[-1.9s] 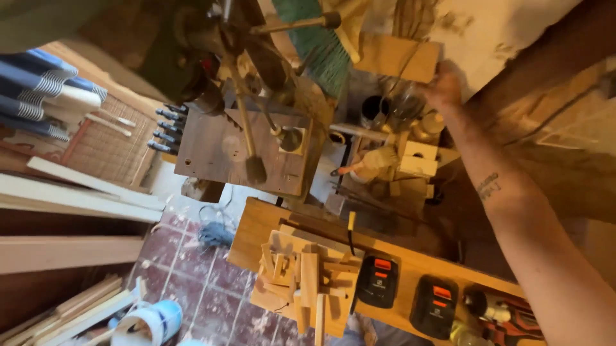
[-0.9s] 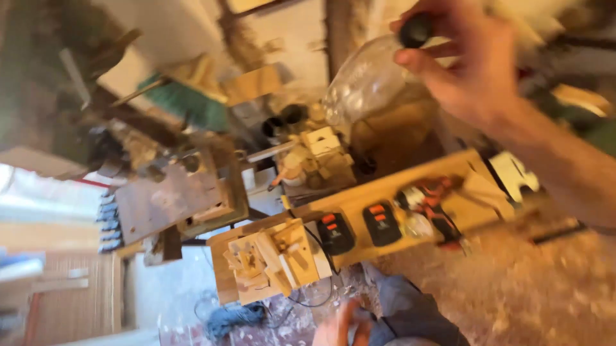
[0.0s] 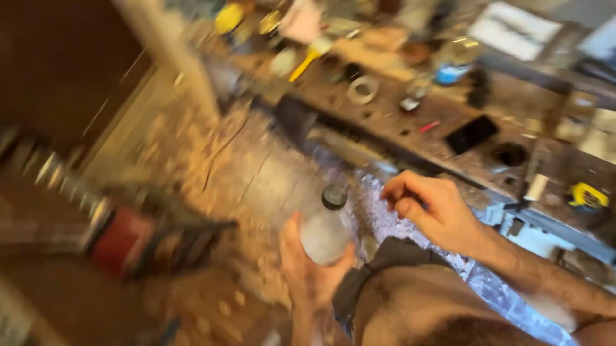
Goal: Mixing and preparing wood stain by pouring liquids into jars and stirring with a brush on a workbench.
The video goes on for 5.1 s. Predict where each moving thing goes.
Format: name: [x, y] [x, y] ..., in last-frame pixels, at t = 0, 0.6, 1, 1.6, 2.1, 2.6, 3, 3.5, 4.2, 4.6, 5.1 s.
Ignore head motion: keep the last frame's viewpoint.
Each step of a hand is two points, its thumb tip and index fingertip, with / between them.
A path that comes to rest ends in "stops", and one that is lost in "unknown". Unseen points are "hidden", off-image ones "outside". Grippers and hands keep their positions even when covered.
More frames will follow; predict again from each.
clear plastic bottle: [325, 233] [342, 95] [323, 72] [356, 72] [367, 40] [375, 29] [381, 28] [383, 28] [384, 26] [382, 26] [375, 18]
black bottle cap: [334, 197] [393, 62] [378, 54] outside [388, 127] [371, 180] [368, 193] [371, 193] [373, 182] hidden hidden
left hand: [344, 243]/[286, 218] [338, 138]/[343, 68] [300, 98]/[349, 62] [330, 80]/[377, 60] [346, 56]/[374, 29] [359, 45]/[391, 22] [364, 42]/[397, 22] [366, 42]/[402, 20] [367, 41]/[406, 18] [368, 39]/[402, 19] [362, 35]/[400, 15]
right hand: [397, 200]/[383, 196] [380, 57]/[421, 76] [373, 59]/[383, 48] outside [409, 124]/[401, 123] [381, 176]/[380, 172] [378, 191]/[378, 187] [379, 192]/[381, 187] [379, 183]/[383, 181] [398, 138]/[399, 143] [394, 63]/[426, 67]

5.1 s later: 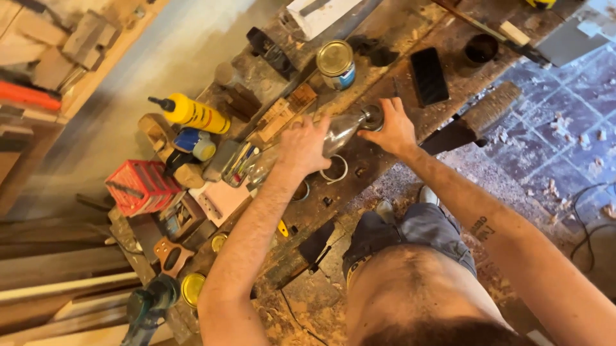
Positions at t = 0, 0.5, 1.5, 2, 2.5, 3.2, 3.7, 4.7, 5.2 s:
clear plastic bottle: [318, 144] [318, 132] [289, 87] [317, 162] [342, 187] [445, 191] [554, 129] outside outside
black bottle cap: hidden hidden hidden hidden hidden [485, 115] outside outside outside
small glass jar of brown stain: [372, 117] [387, 90] [383, 110] [381, 120] [375, 132] stops
left hand: [330, 165]/[327, 117] [329, 162]/[319, 101] [311, 143]/[269, 20] [328, 194]/[302, 133] [360, 216]/[323, 168] [457, 214]/[442, 156] [567, 184]/[529, 107] outside outside
right hand: [360, 135]/[377, 103] [376, 114]/[380, 75] unknown

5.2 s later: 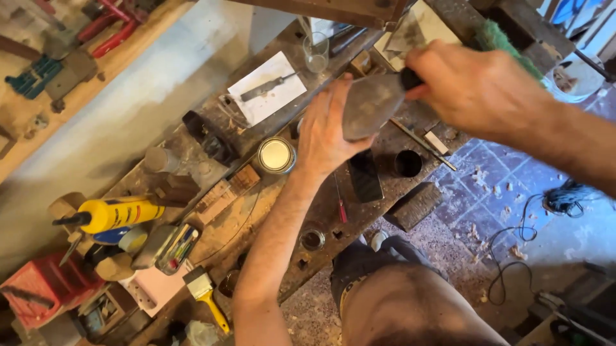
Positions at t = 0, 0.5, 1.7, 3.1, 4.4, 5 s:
clear plastic bottle: [369, 106] [330, 93] [319, 173] stops
black bottle cap: [411, 79] [334, 70] hidden hidden hidden hidden
long thin brush with dark handle: [420, 141] [411, 133] [354, 245] [299, 258] [303, 257] [305, 257]
left hand: [376, 138]/[351, 82] [352, 111]/[316, 80] [378, 284]/[373, 277] [303, 263]/[304, 264] [305, 260]/[307, 264] [309, 262]/[308, 266]
right hand: [405, 88]/[412, 67] [439, 161]/[445, 157] [407, 305]/[400, 298] [306, 256]/[309, 233] stops

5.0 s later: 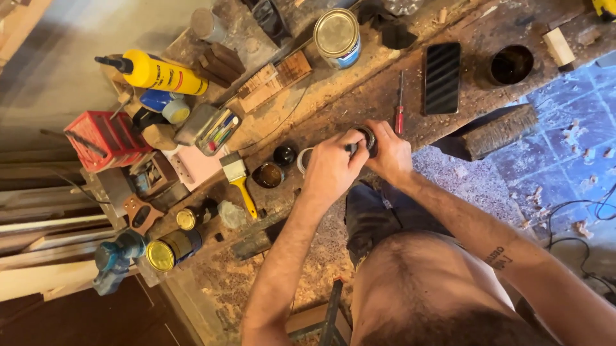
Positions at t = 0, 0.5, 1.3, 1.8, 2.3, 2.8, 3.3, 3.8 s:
long thin brush with dark handle: [352, 148] [346, 149] [348, 146] [345, 148] [348, 146] [345, 143] [345, 136] [349, 139]
black smartphone: [442, 78] [442, 78] [442, 78] [442, 78] [442, 78] [442, 75] [471, 93] [550, 142]
right hand: [355, 153]/[364, 123] [354, 156]/[365, 124] [390, 165]/[401, 142] [497, 146]/[485, 147] [542, 129]/[544, 130] [424, 99]/[464, 74] [457, 124]/[468, 90] [611, 143]/[515, 112]

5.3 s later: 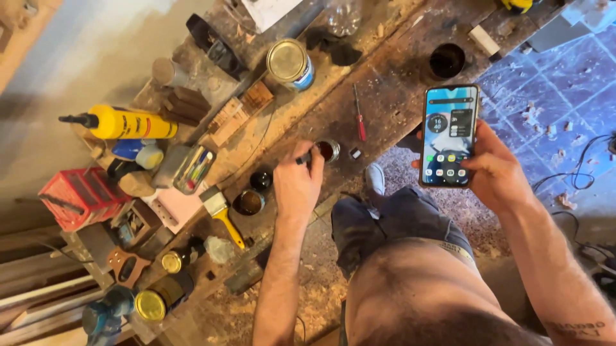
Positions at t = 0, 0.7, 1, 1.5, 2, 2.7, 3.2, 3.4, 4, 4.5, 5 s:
black smartphone: [449, 136] [450, 117] [445, 117] [437, 114] [440, 118] [443, 127] [449, 123] [448, 120] [434, 120] [420, 132] [406, 136]
right hand: [463, 165]/[446, 115] [451, 159]/[447, 111] [454, 159]/[446, 108] [457, 160]/[447, 108] [457, 164]/[448, 112] [459, 166]/[448, 113] [461, 166]/[450, 118] [459, 164]/[448, 114] [454, 161]/[443, 109] [452, 166]/[442, 111] [445, 166]/[434, 114]

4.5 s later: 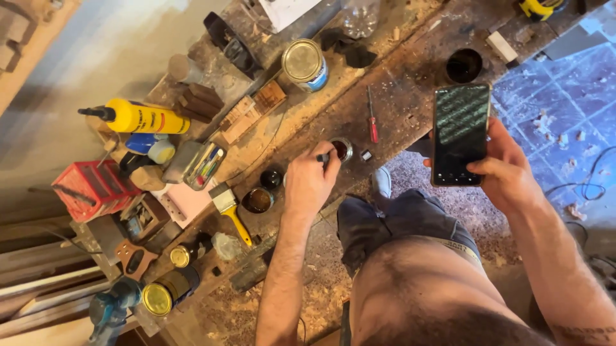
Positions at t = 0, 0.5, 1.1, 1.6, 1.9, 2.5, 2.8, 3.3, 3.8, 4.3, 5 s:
long thin brush with dark handle: [323, 158] [324, 159] [323, 162] [325, 156] [324, 151] [321, 156] [321, 156] [321, 157] [315, 155] [320, 149] [323, 143]
black smartphone: [460, 136] [451, 137] [457, 138] [469, 133] [470, 135] [463, 135] [458, 137] [451, 140] stops
right hand: [472, 172]/[462, 117] [464, 172]/[454, 119] [467, 172]/[457, 123] [481, 171]/[470, 119] [480, 173]/[470, 120] [474, 172]/[467, 117] [470, 172]/[462, 118] [460, 170]/[457, 132] [456, 170]/[452, 134] [455, 168]/[453, 133] [453, 164]/[450, 128]

